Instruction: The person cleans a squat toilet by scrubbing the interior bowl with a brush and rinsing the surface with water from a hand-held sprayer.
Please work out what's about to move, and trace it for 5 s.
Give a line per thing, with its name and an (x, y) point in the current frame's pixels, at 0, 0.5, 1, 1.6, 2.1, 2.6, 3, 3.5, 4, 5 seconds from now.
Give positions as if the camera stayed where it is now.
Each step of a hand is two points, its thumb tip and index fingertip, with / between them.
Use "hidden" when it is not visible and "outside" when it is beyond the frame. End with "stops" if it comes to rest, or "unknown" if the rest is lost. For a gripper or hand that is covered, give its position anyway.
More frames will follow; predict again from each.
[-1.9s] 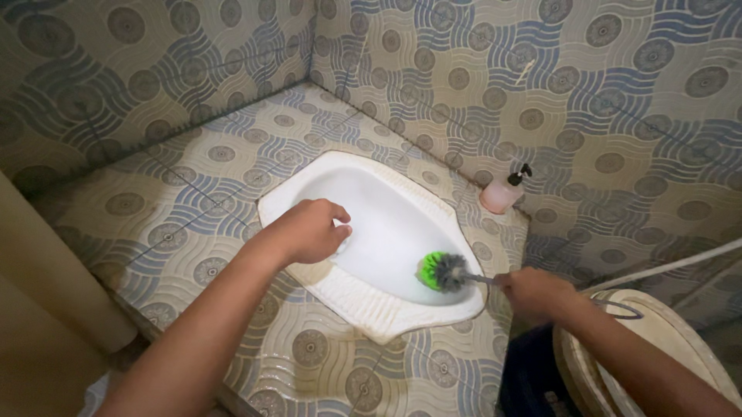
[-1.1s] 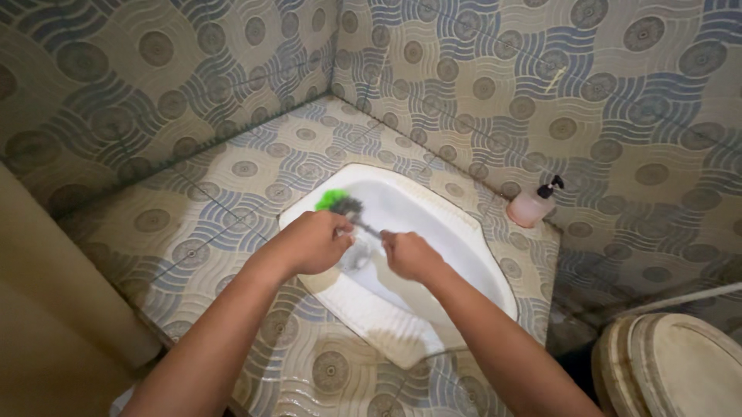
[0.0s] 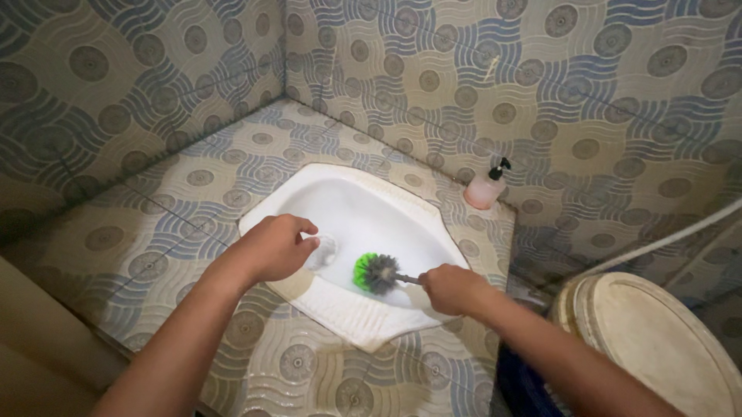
toilet brush with green and gray bristles: (388, 275) (400, 211) (428, 187) (388, 207) (414, 213) (392, 220) (376, 181) (349, 202) (305, 169) (296, 232)
white hand-held sprayer with hose: hidden outside outside outside outside outside (538, 94) (450, 183) (409, 159) (362, 125)
left hand: (315, 243)/(312, 231) (403, 279)/(384, 267) (430, 262)/(430, 260) (399, 283)/(395, 291) (441, 302)/(439, 309) (425, 311)/(422, 304) (408, 258)/(410, 255) (376, 265)/(380, 279) (312, 226)/(320, 241) (313, 336)/(318, 342)
right hand: (435, 292)/(428, 290) (407, 263)/(401, 243) (520, 181)/(526, 183) outside outside outside (520, 147)/(516, 141) (442, 226)/(454, 231) (402, 204)/(414, 208) (361, 151)/(382, 164)

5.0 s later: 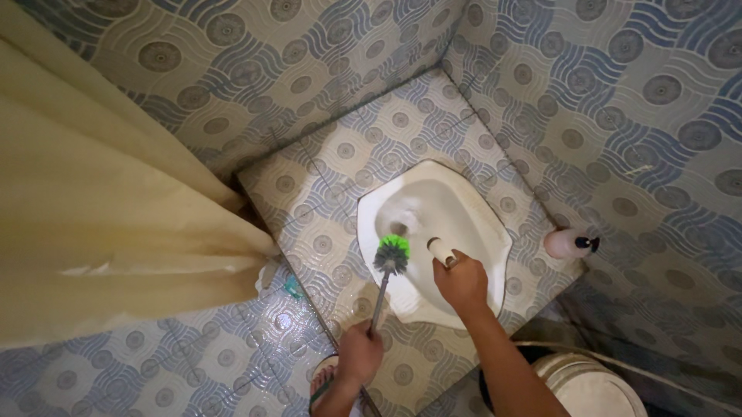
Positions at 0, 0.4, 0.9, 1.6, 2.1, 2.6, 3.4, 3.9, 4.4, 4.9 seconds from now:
toilet brush with green and gray bristles: (387, 271) (388, 267) (389, 259) (389, 271) (391, 299) stops
white hand-held sprayer with hose: (443, 253) (446, 241) (429, 224) (418, 258) (405, 281) (402, 290) (377, 355) (403, 340) (408, 340) (419, 347)
teal plastic sachet: (293, 287) (293, 287) (293, 287) (293, 287) (293, 287) (299, 291) (594, 390) (601, 409) (590, 391) (585, 387)
left hand: (375, 330)/(377, 329) (377, 326)/(378, 326) (378, 318)/(382, 317) (381, 339)/(381, 330) (340, 313)/(330, 309) (307, 298)/(294, 288) (575, 409)/(577, 383) (608, 405)/(584, 397) (572, 378)/(568, 379) (554, 385)/(548, 367)
right hand: (437, 259)/(446, 266) (439, 244)/(446, 252) (421, 226)/(429, 237) (407, 263)/(415, 270) (395, 284)/(404, 286) (394, 290)/(399, 282) (409, 351)/(409, 342) (422, 361)/(421, 352) stops

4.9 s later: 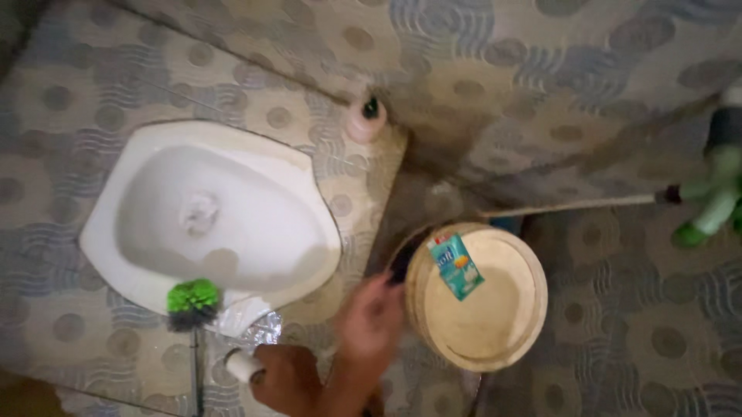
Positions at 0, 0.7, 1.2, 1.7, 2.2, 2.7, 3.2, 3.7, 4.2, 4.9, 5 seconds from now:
toilet brush with green and gray bristles: (194, 328) (163, 337) (3, 301) outside outside (12, 375) outside outside outside outside outside
white hand-held sprayer with hose: (245, 367) (163, 370) (69, 413) outside outside outside outside outside outside outside outside
left hand: (399, 304)/(386, 286) outside/(193, 412) (68, 341)/(90, 337) (57, 376)/(75, 366) (10, 404)/(32, 399) outside/(119, 403) outside/(108, 415) outside/(54, 402) outside/(39, 413) outside outside
right hand: (254, 384)/(251, 371) (154, 388)/(172, 371) outside/(88, 409) outside outside/(7, 270) outside outside outside outside outside outside

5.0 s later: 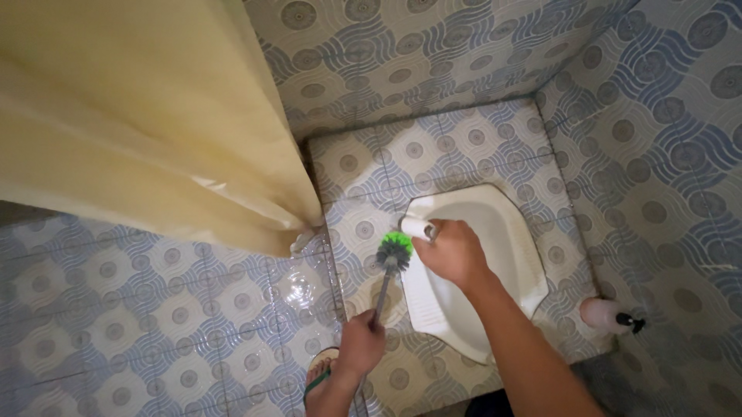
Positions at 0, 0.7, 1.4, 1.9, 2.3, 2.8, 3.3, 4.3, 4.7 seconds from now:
toilet brush with green and gray bristles: (390, 268) (388, 271) (395, 261) (406, 255) (415, 253) (422, 248) stops
white hand-held sprayer with hose: (417, 228) (448, 196) (498, 174) (555, 167) (600, 160) (611, 138) (634, 135) (645, 136) (650, 143)
left hand: (377, 323)/(379, 315) (376, 329)/(377, 320) (383, 325)/(381, 311) (392, 318)/(392, 303) (398, 317)/(399, 302) (404, 312)/(403, 297) (407, 312)/(404, 296) stops
right hand: (418, 237)/(425, 237) (443, 205)/(452, 210) (491, 179)/(501, 191) (545, 172)/(553, 184) (585, 165)/(595, 175) (598, 146)/(607, 153) (620, 143)/(629, 144) (633, 146)/(643, 150) (637, 159)/(652, 159)

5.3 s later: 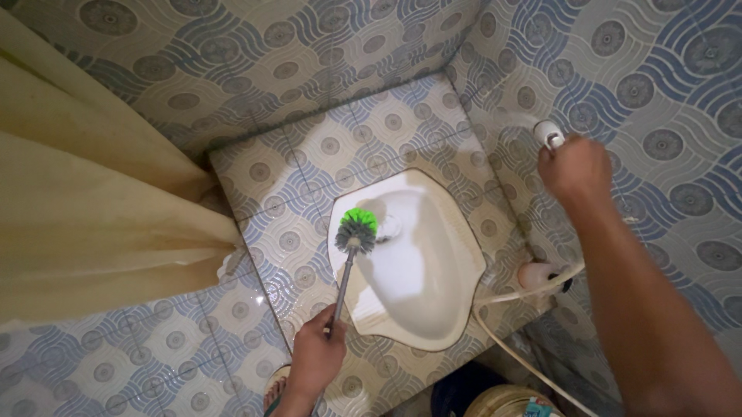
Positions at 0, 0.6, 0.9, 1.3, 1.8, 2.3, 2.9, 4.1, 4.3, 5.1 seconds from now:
toilet brush with green and gray bristles: (352, 250) (366, 253) (374, 253) (376, 251) (373, 254) (370, 258) stops
white hand-held sprayer with hose: (550, 136) (538, 156) (525, 137) (504, 143) (463, 167) (441, 183) (481, 177) (481, 144) (498, 138) (536, 148)
left hand: (340, 322)/(337, 305) (348, 323)/(348, 304) (353, 326)/(352, 308) (355, 325)/(353, 307) (356, 328)/(353, 311) (353, 332)/(349, 314) (347, 335)/(342, 316) stops
right hand: (546, 152)/(563, 155) (531, 170)/(544, 175) (515, 152)/(527, 157) (495, 157)/(502, 156) (457, 184)/(465, 179) (439, 197)/(454, 194) (480, 192)/(493, 190) (472, 156)/(483, 158) (489, 155)/(502, 156) (530, 163)/(546, 162)

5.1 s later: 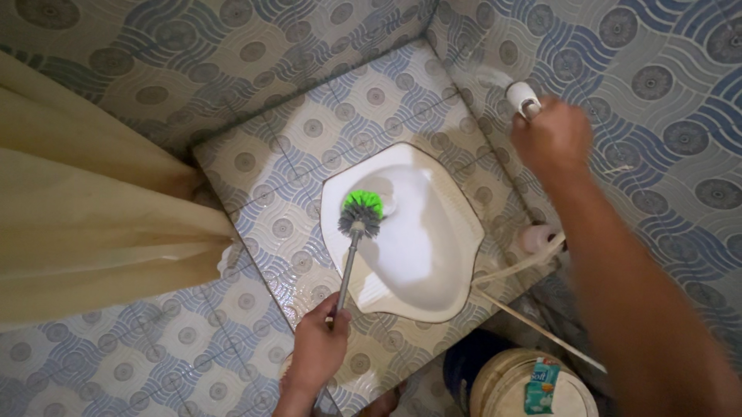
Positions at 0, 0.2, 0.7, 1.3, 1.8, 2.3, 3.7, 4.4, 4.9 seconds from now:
toilet brush with green and gray bristles: (356, 234) (359, 236) (365, 239) (374, 244) (377, 247) (382, 249) (384, 256) (390, 257) (391, 257)
white hand-held sprayer with hose: (523, 100) (532, 114) (558, 155) (583, 205) (577, 215) (523, 170) (541, 255) (553, 253) (561, 258)
left hand: (345, 312)/(342, 293) (347, 314)/(344, 294) (351, 317)/(347, 299) (355, 323)/(351, 305) (356, 328)/(352, 308) (362, 325)/(358, 304) (363, 334)/(358, 316) (368, 334)/(364, 313) (369, 334)/(364, 313)
right hand: (518, 116)/(534, 114) (533, 130)/(540, 128) (562, 173)/(571, 174) (585, 222)/(594, 215) (574, 230)/(590, 232) (518, 182)/(524, 182) (544, 270)/(553, 270) (550, 267)/(558, 270) (560, 271)/(570, 275)

